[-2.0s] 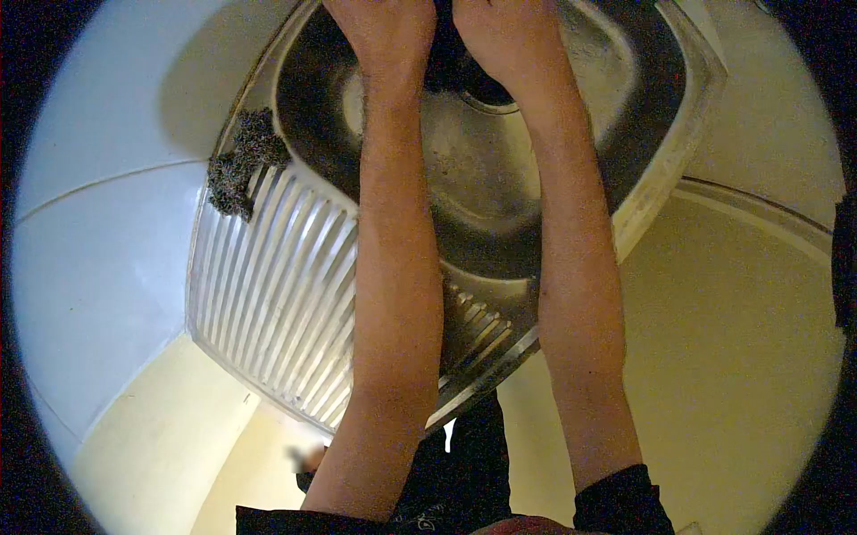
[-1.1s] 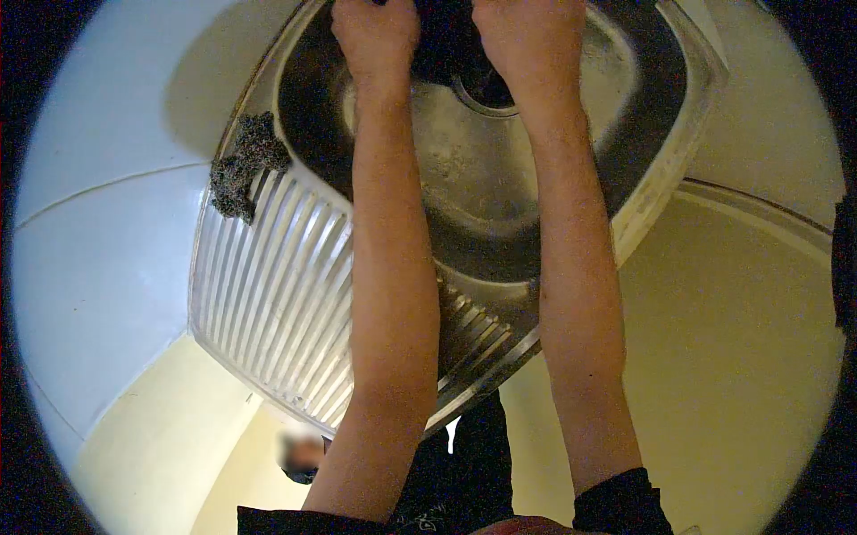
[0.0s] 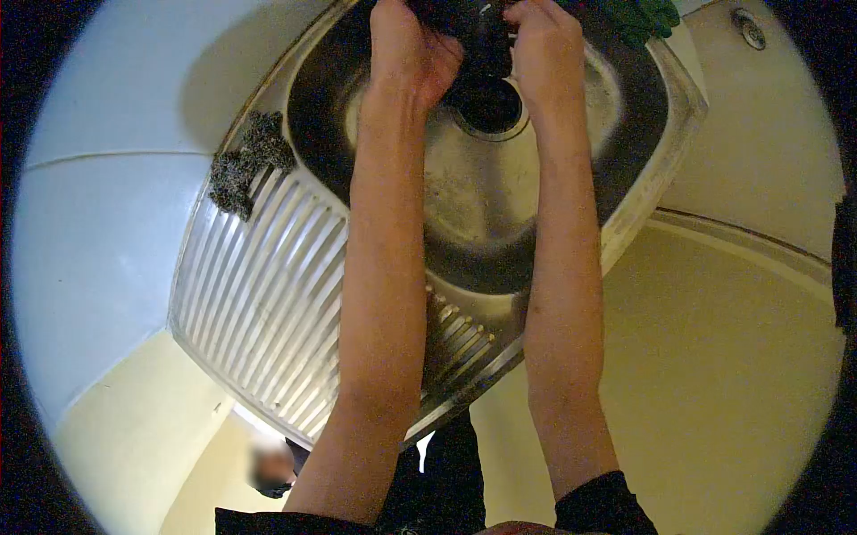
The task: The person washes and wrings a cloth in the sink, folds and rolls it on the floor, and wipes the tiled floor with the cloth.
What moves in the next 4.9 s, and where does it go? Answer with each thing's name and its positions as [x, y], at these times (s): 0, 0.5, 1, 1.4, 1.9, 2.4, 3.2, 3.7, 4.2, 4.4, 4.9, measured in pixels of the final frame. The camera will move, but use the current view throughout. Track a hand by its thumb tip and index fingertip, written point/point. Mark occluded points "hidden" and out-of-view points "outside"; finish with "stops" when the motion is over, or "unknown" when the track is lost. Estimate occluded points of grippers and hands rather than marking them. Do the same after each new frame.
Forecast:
dark gray cloth: [474, 32] [452, 47] [446, 46] [434, 53] [433, 48] [435, 50] [447, 56] [444, 49] [474, 53] [482, 49] [477, 44]
left hand: outside outside [345, 4]/outside outside outside [321, 6]/[331, 8] outside outside [427, 14]/[427, 17] [435, 8]/[431, 7] outside
right hand: [514, 1]/outside [466, 5]/outside [475, 27]/[478, 31] [471, 42]/[465, 40] outside/[491, 10] outside/[519, 10] [473, 16]/outside outside outside outside outside

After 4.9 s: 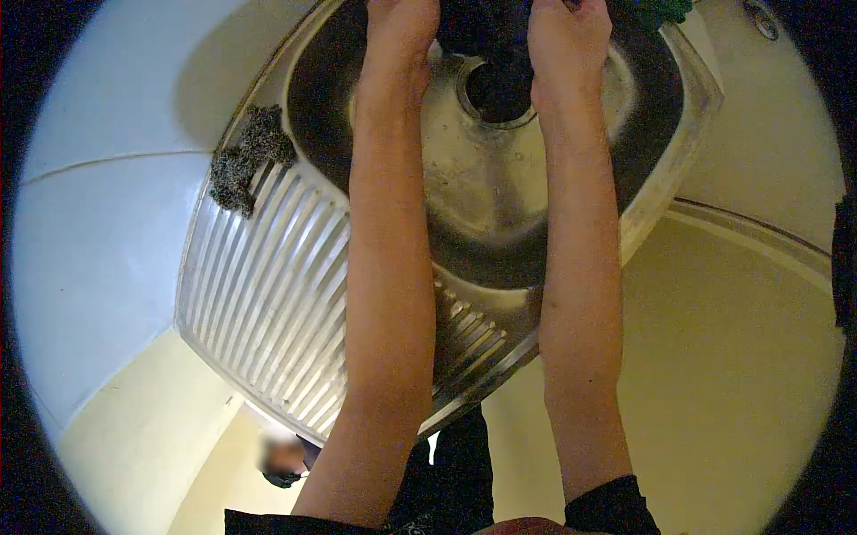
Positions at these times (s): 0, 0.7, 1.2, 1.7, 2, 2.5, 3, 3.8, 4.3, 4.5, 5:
dark gray cloth: [485, 29] [481, 73] [453, 46] [464, 30] [445, 16] [471, 14] [476, 31] [431, 61] [536, 70] [399, 82] [412, 79]
left hand: outside outside outside outside [400, 6]/[416, 4] [431, 15]/[442, 29] [469, 1]/[470, 5] outside unknown
right hand: outside [435, 7]/[438, 28] [448, 7]/[445, 9] outside outside outside outside outside [398, 17]/[428, 20] [386, 17]/[409, 14] outside

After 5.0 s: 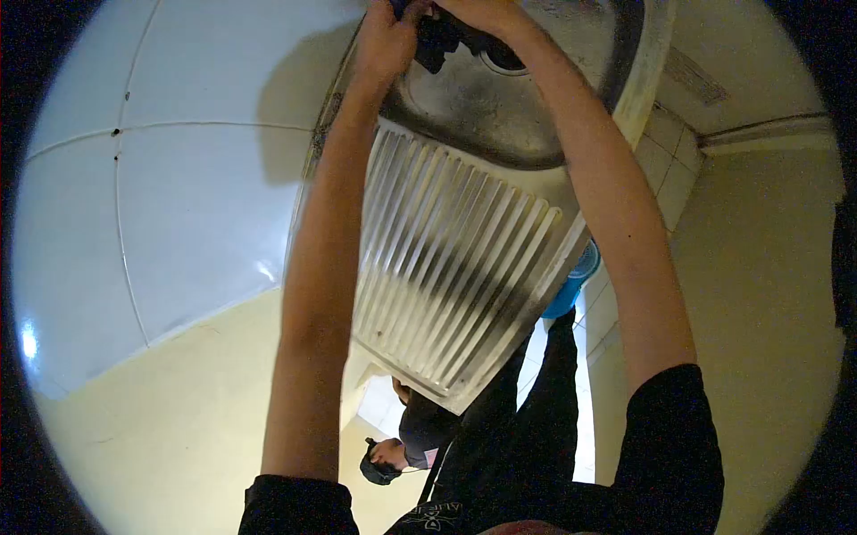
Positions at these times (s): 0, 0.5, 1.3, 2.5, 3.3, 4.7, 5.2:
dark gray cloth: [439, 36] [496, 45] [461, 40] [486, 47] [452, 54] hidden hidden
left hand: outside outside outside outside outside/[433, 3] unknown
right hand: outside [454, 37]/[461, 40] [465, 74]/[480, 66] [457, 54]/[472, 56] [459, 77]/[477, 66] unknown

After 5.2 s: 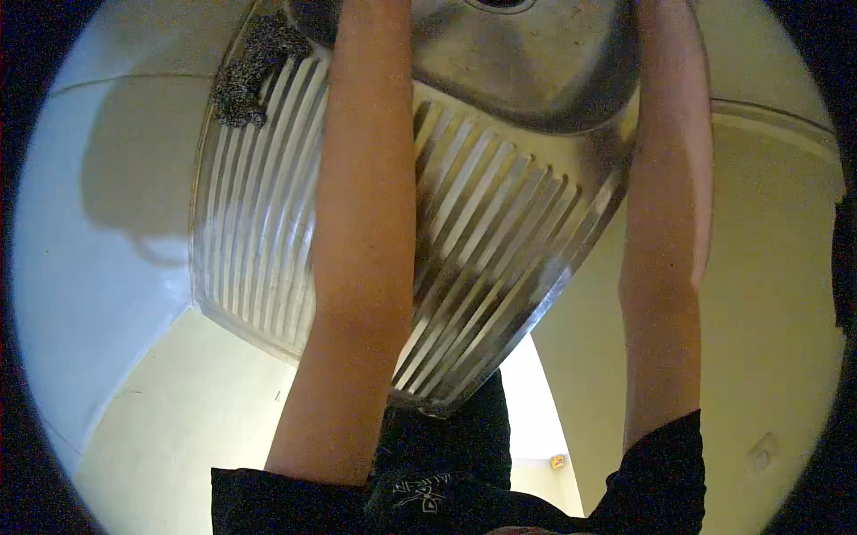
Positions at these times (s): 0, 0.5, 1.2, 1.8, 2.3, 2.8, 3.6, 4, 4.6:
dark gray cloth: hidden hidden [710, 269] [618, 501] outside [673, 526] [730, 492] [708, 494] [666, 453]

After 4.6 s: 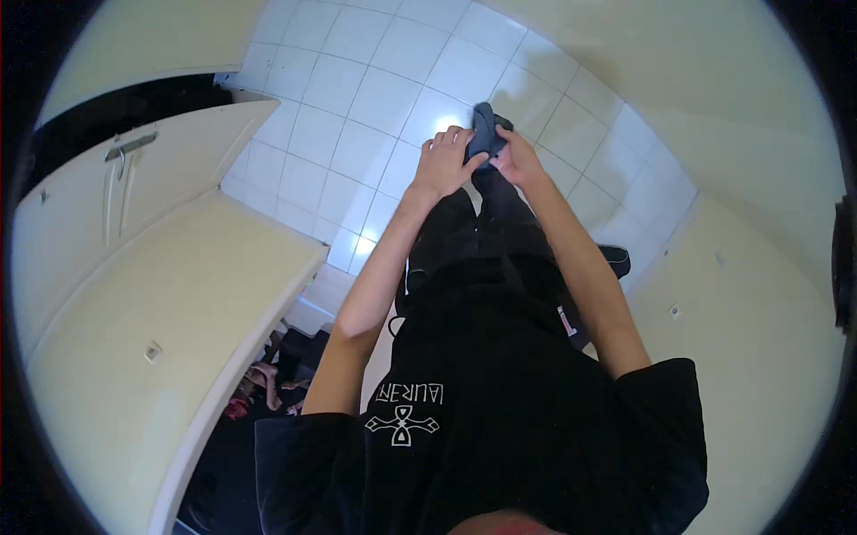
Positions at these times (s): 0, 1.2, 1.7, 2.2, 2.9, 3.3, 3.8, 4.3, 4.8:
dark gray cloth: [483, 134] [555, 126] [528, 87] [546, 80] [518, 102] stops
left hand: [482, 155]/[469, 131] [473, 182]/[468, 191] [539, 64]/[543, 65] [539, 56]/[537, 58] [482, 103]/[485, 100] [485, 101]/[485, 97] [488, 96]/[489, 93] [480, 71]/[481, 71] [445, 43]/[442, 35]
right hand: [496, 125]/[486, 123] [563, 127]/[574, 124] [536, 99]/[532, 80] [569, 94]/[569, 87] [523, 135]/[523, 130] [522, 137]/[526, 136] [519, 131]/[521, 129] stops

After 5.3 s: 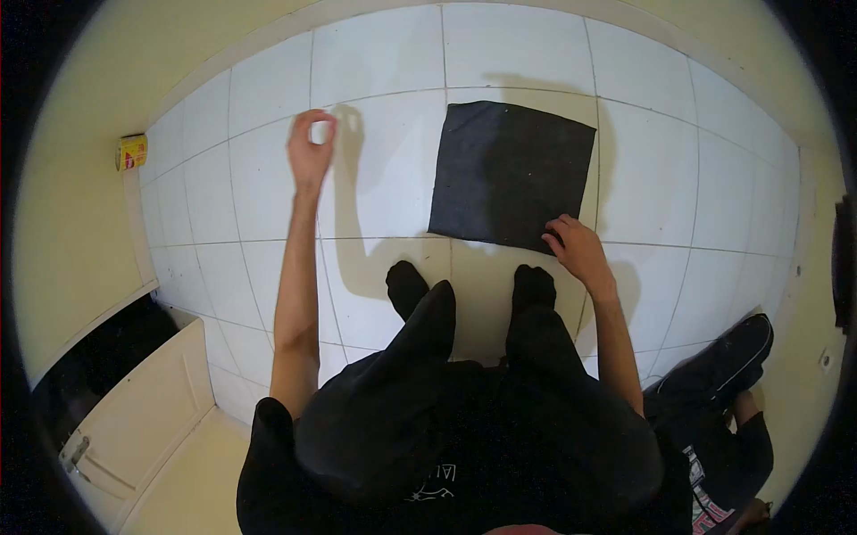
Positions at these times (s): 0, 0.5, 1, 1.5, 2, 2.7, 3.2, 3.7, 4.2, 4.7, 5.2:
left hand: [333, 122]/[328, 119] [501, 113]/[502, 104] [505, 112]/[505, 105] [267, 149]/[257, 104] [367, 178]/[366, 166] [355, 234]/[352, 224] [409, 247]/[414, 235] [429, 234]/[436, 226] [434, 161]/[437, 154] [508, 136]/[518, 119] [497, 132]/[499, 119]
right hand: [549, 236]/[551, 227] [548, 228]/[550, 221] [550, 233]/[551, 222] [565, 222]/[566, 215] [536, 180]/[535, 172] [507, 141]/[509, 138] [427, 202]/[420, 181] [554, 255]/[554, 243] [588, 188]/[586, 177] [519, 215]/[514, 213] [572, 186]/[571, 188]

